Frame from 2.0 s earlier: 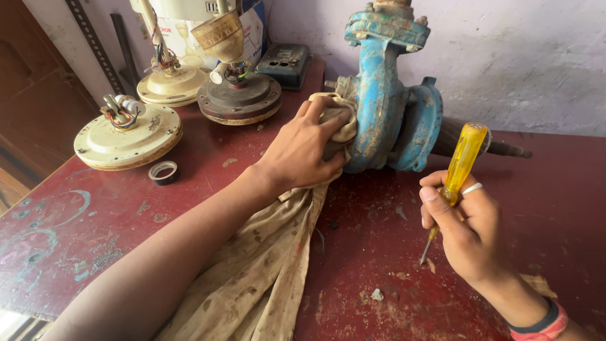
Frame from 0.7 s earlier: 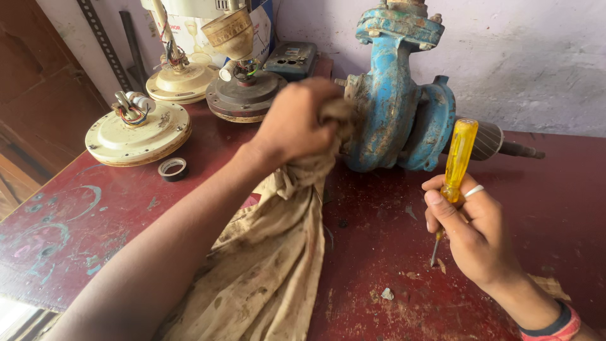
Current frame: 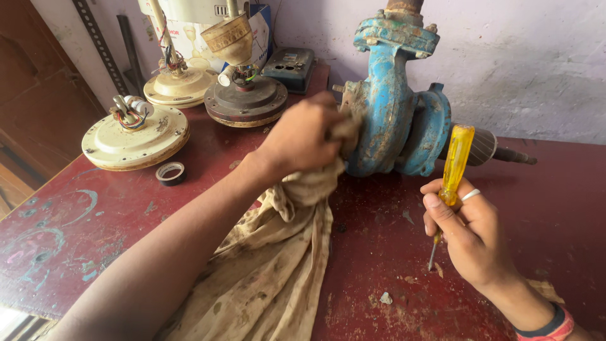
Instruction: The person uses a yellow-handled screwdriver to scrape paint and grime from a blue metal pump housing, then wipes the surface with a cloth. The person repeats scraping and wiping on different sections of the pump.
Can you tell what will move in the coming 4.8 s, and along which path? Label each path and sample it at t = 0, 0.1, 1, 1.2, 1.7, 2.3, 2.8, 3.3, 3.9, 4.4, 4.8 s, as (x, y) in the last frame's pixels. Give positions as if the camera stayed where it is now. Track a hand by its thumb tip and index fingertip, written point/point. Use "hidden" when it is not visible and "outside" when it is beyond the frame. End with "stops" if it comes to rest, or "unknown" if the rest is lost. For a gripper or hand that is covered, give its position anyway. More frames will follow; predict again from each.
stained beige cloth: (279, 242) (279, 242) (275, 247) (280, 245) (279, 252) (261, 228) (280, 217) (519, 335) (550, 234) (541, 264) (515, 273)
yellow-handled screwdriver: (449, 192) (447, 191) (450, 194) (449, 193) (446, 193) (454, 178) (422, 219) (425, 230) (425, 230) (433, 242) (374, 191)
left hand: (337, 142)/(348, 133) (339, 138)/(352, 127) (333, 140)/(349, 123) (332, 160)/(347, 148) (330, 156)/(339, 155) (282, 130)/(308, 119) (325, 140)/(351, 112) (469, 243)/(539, 132) (326, 226)/(328, 218) (400, 239)/(393, 214) (309, 203)/(321, 192)
right hand: (431, 199)/(423, 195) (430, 199)/(422, 194) (432, 198)/(424, 194) (431, 199)/(424, 195) (430, 198)/(423, 195) (439, 187)/(442, 184) (391, 239)/(403, 179) (408, 251)/(461, 191) (533, 194)/(566, 169) (572, 214)/(595, 193) (471, 225)/(483, 211)

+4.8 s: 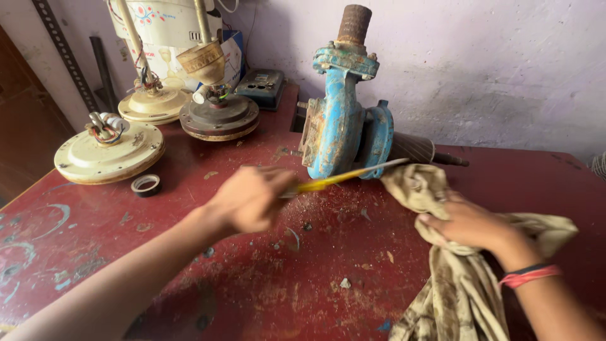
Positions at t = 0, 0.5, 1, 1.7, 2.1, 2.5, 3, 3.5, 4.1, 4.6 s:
stained beige cloth: (459, 256) (335, 256) (423, 261) (236, 250) (252, 254) (191, 241) (225, 245) (162, 249) (215, 218) (179, 241)
yellow-handled screwdriver: (327, 182) (178, 139) (200, 164) (184, 173) (155, 145) (89, 118) (62, 122) (76, 120) (69, 122) (44, 121)
left hand: (277, 200)/(287, 190) (181, 152)/(168, 157) (186, 182)/(184, 170) (169, 187)/(172, 175) (157, 164)/(152, 152) (115, 143)/(109, 134) (99, 145)/(95, 134) (105, 143)/(100, 135) (99, 144)/(94, 134) (83, 143)/(77, 130)
right hand: (422, 216)/(432, 205) (312, 231)/(318, 233) (404, 296)/(389, 226) (259, 179)/(251, 159) (265, 237)/(293, 185) (205, 179)/(203, 157) (236, 171)/(260, 137) (172, 205)/(187, 207) (243, 151)/(263, 139) (190, 181)/(199, 179)

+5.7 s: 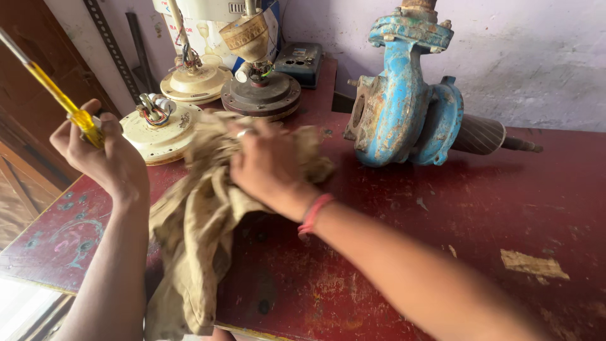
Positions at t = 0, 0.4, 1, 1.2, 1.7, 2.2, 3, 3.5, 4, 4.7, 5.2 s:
stained beige cloth: (218, 199) (223, 216) (203, 226) (203, 226) (203, 226) (205, 221) (48, 199) (180, 188) (170, 205) (76, 216) (254, 204)
yellow-handled screwdriver: (64, 102) (73, 102) (280, 140) (399, 198) (444, 201) (423, 210) (417, 211) (415, 215) (416, 214) (417, 214) (443, 192)
black tape roll: hidden hidden hidden hidden hidden (386, 206) (381, 209) (379, 212) (379, 212) (382, 212) (425, 211)
grey-green sandpaper strip: hidden hidden hidden hidden hidden (369, 223) (362, 225) (357, 227) (358, 227) (360, 226) (365, 226)
left hand: (107, 127)/(102, 109) (113, 121)/(110, 108) (246, 161)/(265, 136) (357, 206)/(370, 181) (408, 235)/(398, 175) (256, 212)/(248, 171) (98, 184)/(85, 177) (166, 191)/(161, 138) (175, 214)/(182, 176) (120, 144)/(104, 126) (303, 178)/(280, 159)
right hand: (243, 156)/(236, 131) (236, 219)/(249, 197) (312, 232)/(321, 172) (376, 248)/(373, 163) (407, 188)/(397, 171) (395, 202)/(381, 198) (388, 206)/(374, 203) (385, 209)/(372, 206) (384, 211)/(372, 209) (385, 209)/(372, 209) (417, 189)/(409, 197)

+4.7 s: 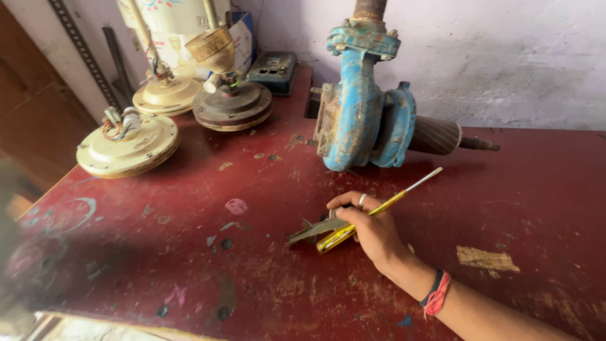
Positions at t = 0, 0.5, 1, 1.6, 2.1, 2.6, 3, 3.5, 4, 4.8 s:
stained beige cloth: (11, 237) (209, 213) (205, 204) (192, 188) stops
yellow-handled screwdriver: (372, 214) (399, 191) (416, 188) (427, 129) (374, 56) outside (409, 20) (416, 39) (375, 62) (431, 94)
blue metal pump: (364, 111) (364, 111) (364, 111) (364, 111) (364, 111) (354, 109) (356, 114) (348, 112) (352, 116) (374, 121)
black tape roll: (337, 214) (382, 211) (395, 196) (411, 181) stops
left hand: (61, 160)/(44, 143) (264, 185)/(243, 167) (239, 137)/(235, 134) (297, 127)/(294, 127) (304, 138)/(296, 147) (302, 139)/(295, 150) (329, 166)/(318, 172) (294, 134)/(291, 130) (309, 151)/(315, 126) (281, 79)/(277, 70)
right hand: (341, 211)/(330, 211) (374, 190)/(368, 198) (399, 186)/(397, 195) (393, 136)/(400, 130) (368, 25)/(356, 29) outside/(378, 20) (377, 11)/(366, 35) (367, 34)/(383, 22) (337, 77)/(364, 31) (404, 85)/(417, 62)

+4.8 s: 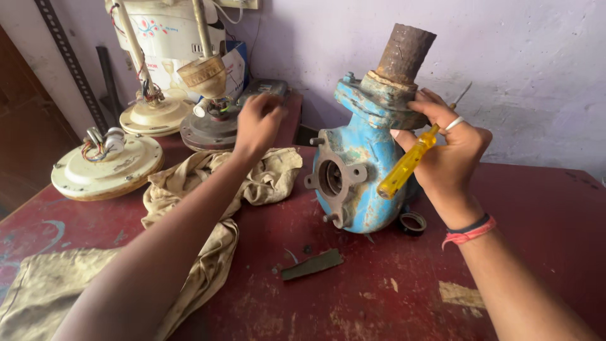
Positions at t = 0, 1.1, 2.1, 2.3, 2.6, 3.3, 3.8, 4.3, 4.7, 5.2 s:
yellow-handled screwdriver: (426, 140) (438, 148) (458, 142) (454, 144) (433, 150) (447, 209) (418, 227) (467, 219) (506, 190) (528, 155)
black tape roll: (412, 224) (412, 224) (412, 224) (412, 224) (412, 224) (412, 224) (405, 223) (428, 231) stops
left hand: (281, 111)/(278, 102) (354, 92)/(345, 119) (352, 113)/(341, 112) (328, 124)/(332, 123) (327, 131)/(338, 125) (327, 129)/(333, 120) (328, 128)/(334, 119) (329, 129)/(335, 121) (331, 128)/(336, 120) (339, 132)/(346, 128)
right hand: (401, 130)/(413, 110) (420, 129)/(436, 113) (430, 122)/(423, 124) (427, 121)/(428, 129) (409, 128)/(409, 127) (426, 194)/(424, 192) (403, 236)/(413, 218) (461, 222)/(465, 209) (467, 177)/(447, 176) (478, 142)/(457, 138)

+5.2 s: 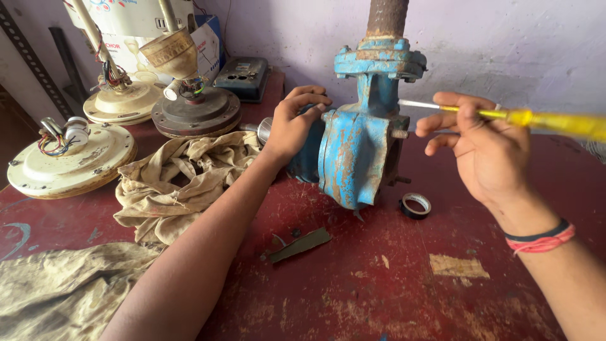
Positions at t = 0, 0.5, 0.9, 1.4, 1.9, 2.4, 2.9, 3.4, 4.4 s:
yellow-handled screwdriver: (521, 117) (495, 79) (499, 108) (493, 111) (475, 128) (480, 132) (486, 135) (455, 106) (464, 112)
left hand: (321, 108)/(328, 102) (316, 105)/(321, 107) (313, 104)/(322, 104) (302, 109)/(324, 104) stops
right hand: (468, 107)/(445, 104) (437, 115)/(425, 119) (427, 144)/(417, 137) (422, 145)/(417, 142) (411, 162)/(407, 157) (413, 159)/(413, 154) (409, 159)/(410, 154) (401, 146)/(403, 148) (406, 136)/(406, 142)

